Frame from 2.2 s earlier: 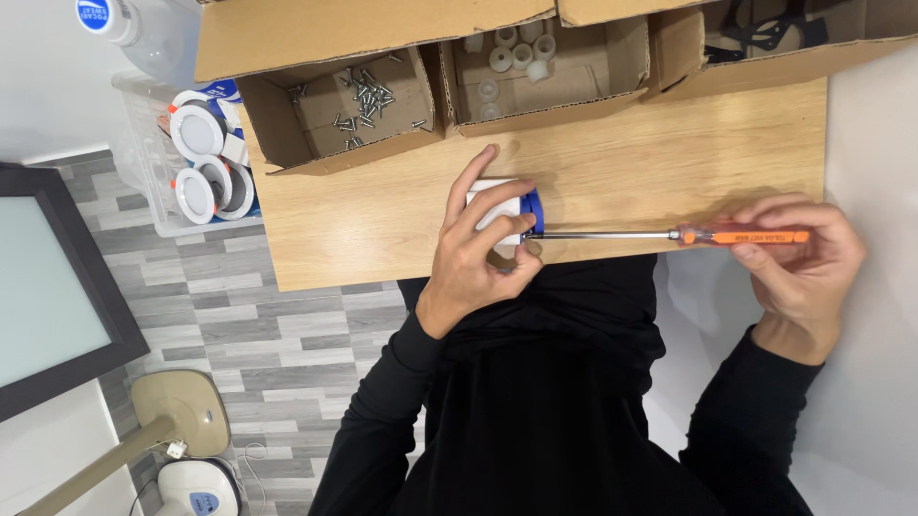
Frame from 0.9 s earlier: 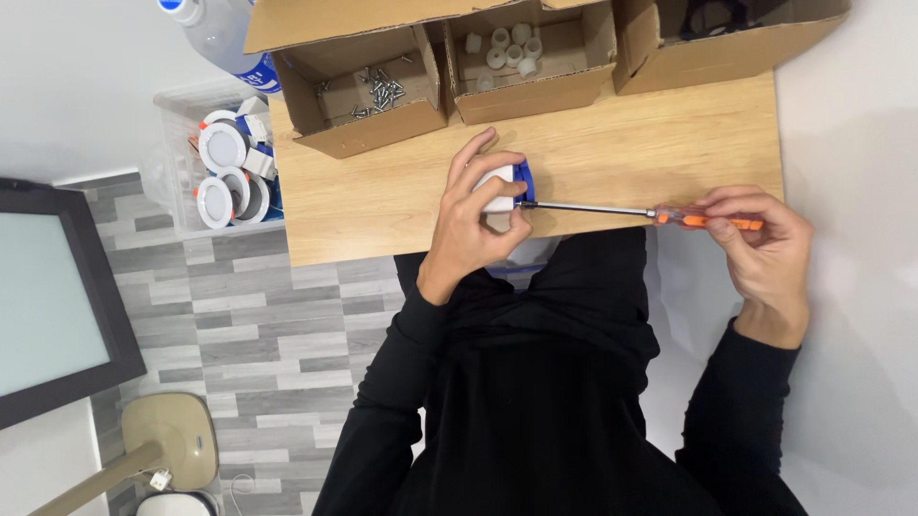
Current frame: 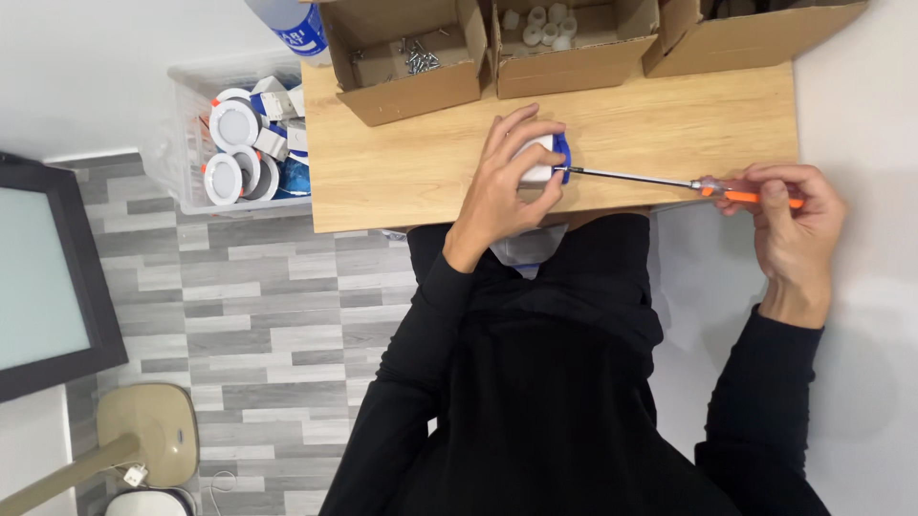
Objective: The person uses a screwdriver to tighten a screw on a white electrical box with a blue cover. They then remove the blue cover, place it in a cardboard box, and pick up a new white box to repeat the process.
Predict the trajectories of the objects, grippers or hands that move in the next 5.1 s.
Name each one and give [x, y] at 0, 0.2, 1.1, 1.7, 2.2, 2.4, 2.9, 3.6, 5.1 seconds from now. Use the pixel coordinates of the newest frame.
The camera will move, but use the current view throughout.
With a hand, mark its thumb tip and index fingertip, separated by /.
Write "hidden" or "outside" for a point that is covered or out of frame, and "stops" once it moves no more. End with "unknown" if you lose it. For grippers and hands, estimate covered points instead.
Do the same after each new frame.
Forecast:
orange-handled screwdriver: [691, 185] [695, 179] [665, 113] [644, 103] [637, 103] [638, 102] [637, 102] [654, 66] [653, 79]
blue socket cover with flip lid: [561, 156] [557, 149] [561, 155] [561, 155] [565, 150] [561, 137] [557, 126] [574, 141] [482, 160]
white plastic electrical box: [536, 158] [533, 158] [531, 156] [531, 156] [545, 153] [561, 145] [557, 133] [571, 88] [571, 88]
left hand: [563, 172]/[560, 171] [563, 168]/[560, 172] [436, 53]/[425, 61] [505, 79]/[485, 74] [589, 173]/[575, 116] [587, 172]/[577, 106] [582, 155]/[581, 98] [588, 166]/[591, 111] [428, 135]/[496, 130]
right hand: [769, 182]/[754, 182] [778, 174]/[764, 176] [729, 96]/[723, 103] [676, 116]/[695, 99] [666, 117]/[681, 96] [669, 115]/[682, 96] [668, 117]/[682, 95] [597, 125]/[589, 111] [629, 107]/[625, 93]

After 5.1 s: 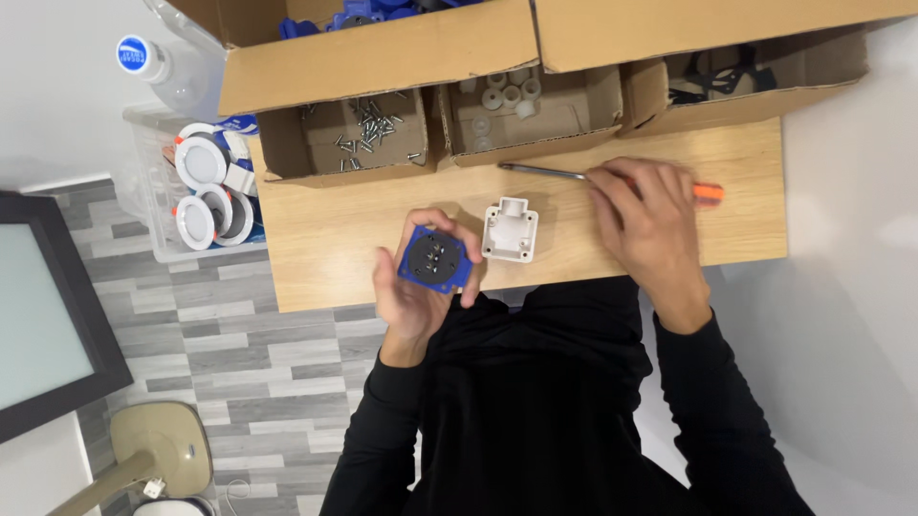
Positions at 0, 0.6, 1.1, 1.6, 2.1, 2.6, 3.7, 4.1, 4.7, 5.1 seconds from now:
orange-handled screwdriver: [611, 179] [605, 289] [547, 299] [559, 276] [551, 279] [546, 278] [530, 273] [529, 289] [536, 303] [535, 310]
blue socket cover with flip lid: [435, 259] [471, 233] [490, 242] [490, 238] [486, 240] [482, 239] [469, 233] [479, 247] stops
left hand: [371, 248]/[447, 229] [419, 226]/[466, 193] [447, 236]/[487, 205] [464, 238]/[493, 199] [453, 238]/[493, 196] [452, 231]/[491, 197] [438, 236]/[465, 193] [439, 242]/[487, 221] [446, 247]/[492, 235] [451, 254]/[492, 238]
right hand: [593, 186]/[587, 174] [619, 303]/[608, 261] [566, 319]/[544, 291] [575, 287]/[557, 267] [566, 285]/[545, 261] [563, 282]/[544, 261] [555, 283]/[530, 266] [542, 301]/[521, 278] [552, 309]/[526, 285] [549, 315]/[524, 288]

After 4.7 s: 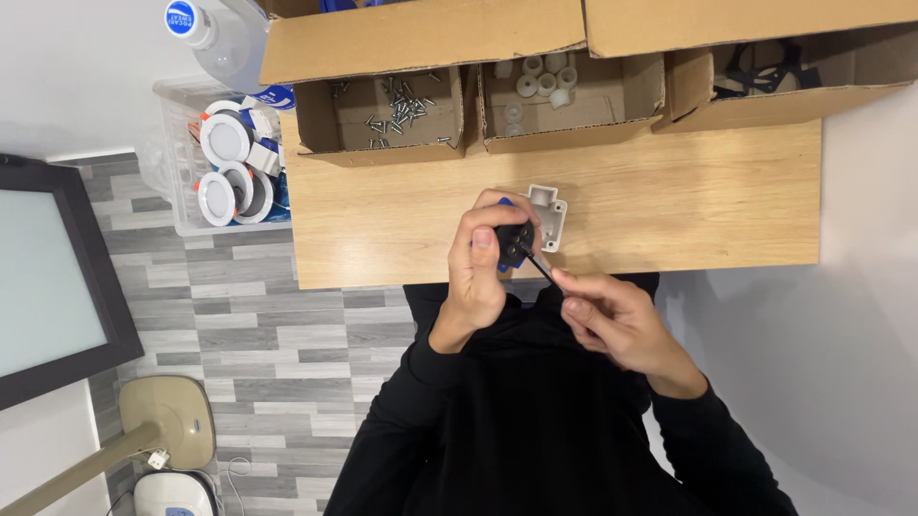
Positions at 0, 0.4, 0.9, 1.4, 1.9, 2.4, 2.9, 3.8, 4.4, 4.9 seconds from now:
orange-handled screwdriver: [562, 291] [561, 299] [557, 291] [560, 278] [565, 267] [612, 269] [678, 205] [671, 198] [669, 206] [669, 206]
blue socket cover with flip lid: [512, 238] [512, 238] [508, 233] [515, 233] [504, 228] [455, 215] [486, 264] [508, 257] [537, 285] [536, 290]
left hand: [477, 229]/[524, 220] [483, 235]/[524, 223] [470, 232]/[512, 221] [485, 233]/[522, 220] [485, 237]/[517, 221] [413, 229]/[452, 206] [482, 293]/[472, 213] [490, 278]/[505, 198] [505, 266]/[560, 226] [497, 268]/[564, 241]
right hand: [574, 301]/[550, 275] [571, 307]/[548, 278] [566, 304]/[546, 276] [577, 293]/[555, 270] [596, 272]/[564, 262] [598, 266]/[579, 251] [667, 188]/[649, 183] [641, 182]/[641, 181] [537, 320]/[559, 265] [530, 310]/[547, 270]

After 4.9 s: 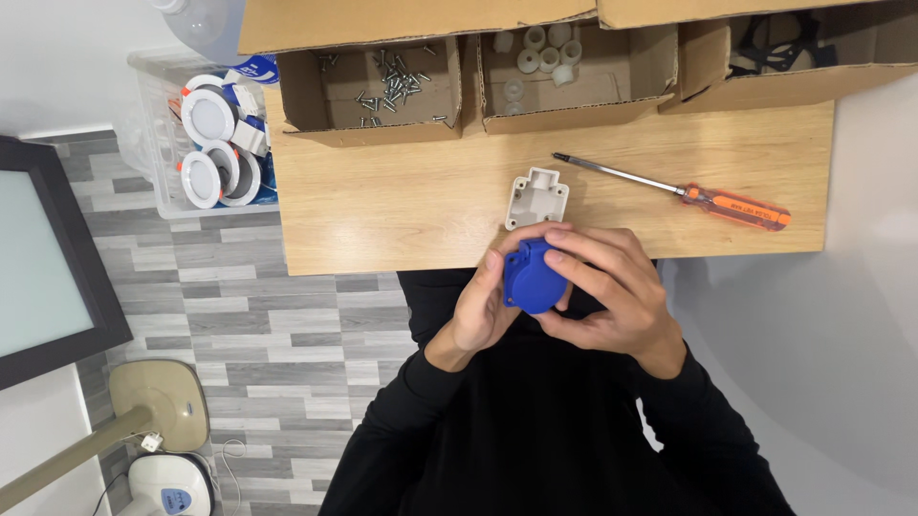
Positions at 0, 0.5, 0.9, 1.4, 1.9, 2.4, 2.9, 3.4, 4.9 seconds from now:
blue socket cover with flip lid: [534, 277] [527, 278] [531, 276] [531, 274] [546, 278] [552, 283] [542, 282] [534, 292] [508, 272]
left hand: [493, 254]/[563, 225] [491, 249]/[561, 226] [495, 249]/[564, 225] [498, 250]/[562, 224] [510, 249]/[572, 234] [521, 255]/[589, 240] [508, 252]/[575, 240] [505, 268]/[566, 227] [505, 313]/[500, 218]
right hand: [528, 297]/[547, 256] [524, 295]/[538, 259] [528, 294]/[542, 256] [526, 294]/[542, 253] [586, 304]/[571, 254] [622, 242]/[609, 286] [576, 315]/[565, 260] [533, 332]/[550, 275] outside

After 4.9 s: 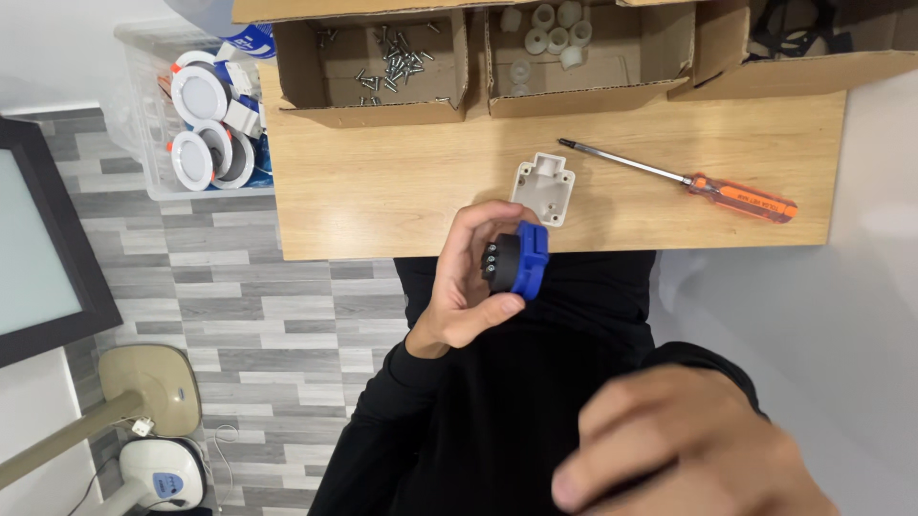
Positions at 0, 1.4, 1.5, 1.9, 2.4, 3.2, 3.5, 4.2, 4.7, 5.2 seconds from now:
blue socket cover with flip lid: [518, 261] [665, 278] [670, 275] [595, 251] [548, 233] [533, 234] [532, 233] [485, 214] [420, 140] outside
left hand: [514, 304]/[511, 205] [597, 491]/[654, 490] [591, 480]/[661, 472] [569, 288]/[551, 193] [565, 258]/[543, 194] [547, 261]/[527, 180] [544, 267]/[515, 182] [511, 238]/[478, 204] [445, 175]/[406, 126] outside
right hand: outside [690, 294]/[660, 244] [697, 252]/[662, 239] [630, 261]/[628, 226] [584, 262]/[587, 196] [554, 263]/[556, 243] [552, 263]/[562, 225] [548, 228]/[573, 186] [528, 221]/[546, 162] [526, 225]/[557, 161]

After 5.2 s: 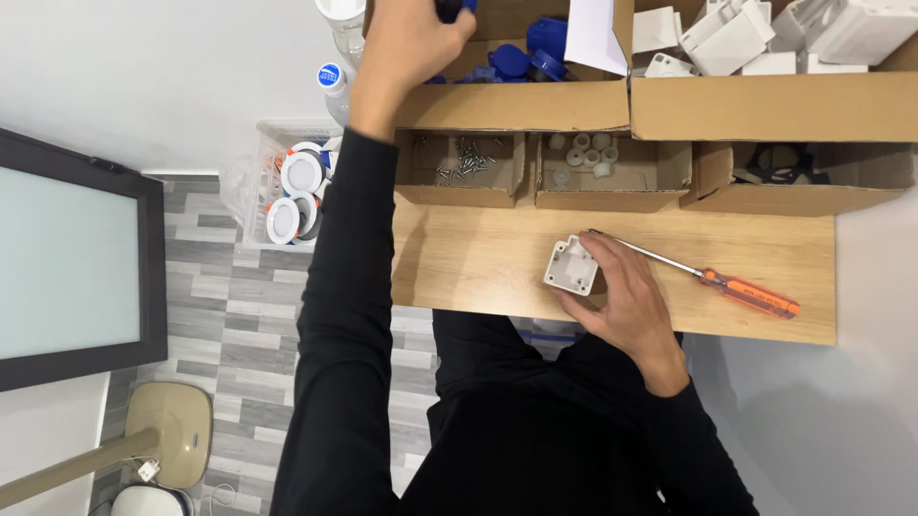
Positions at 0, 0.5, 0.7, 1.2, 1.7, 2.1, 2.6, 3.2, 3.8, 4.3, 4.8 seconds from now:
blue socket cover with flip lid: [453, 7] [466, 58] [468, 58] [477, 57] [477, 57] hidden hidden hidden hidden hidden hidden
white plastic electrical box: [571, 267] [570, 266] [570, 266] [570, 268] [580, 278] [593, 267] [592, 261] [579, 260] [592, 279] [588, 274] [586, 268]
left hand: [462, 16]/[446, 6] [461, 64]/[469, 33] [482, 42]/[475, 17] [575, 286]/[569, 232] [584, 302]/[577, 231] [584, 294]/[589, 244] [591, 304]/[578, 223] [586, 296]/[564, 223] [573, 288]/[574, 241] [577, 299]/[571, 235] [584, 305]/[574, 230]
right hand: [556, 290]/[584, 239] [556, 290]/[583, 240] [556, 290]/[583, 240] [558, 292]/[590, 241] [562, 302]/[603, 246] [596, 293]/[614, 232] [583, 289]/[614, 245] [576, 304]/[606, 242] [577, 305]/[620, 236] [571, 307]/[607, 241] [577, 297]/[612, 237]

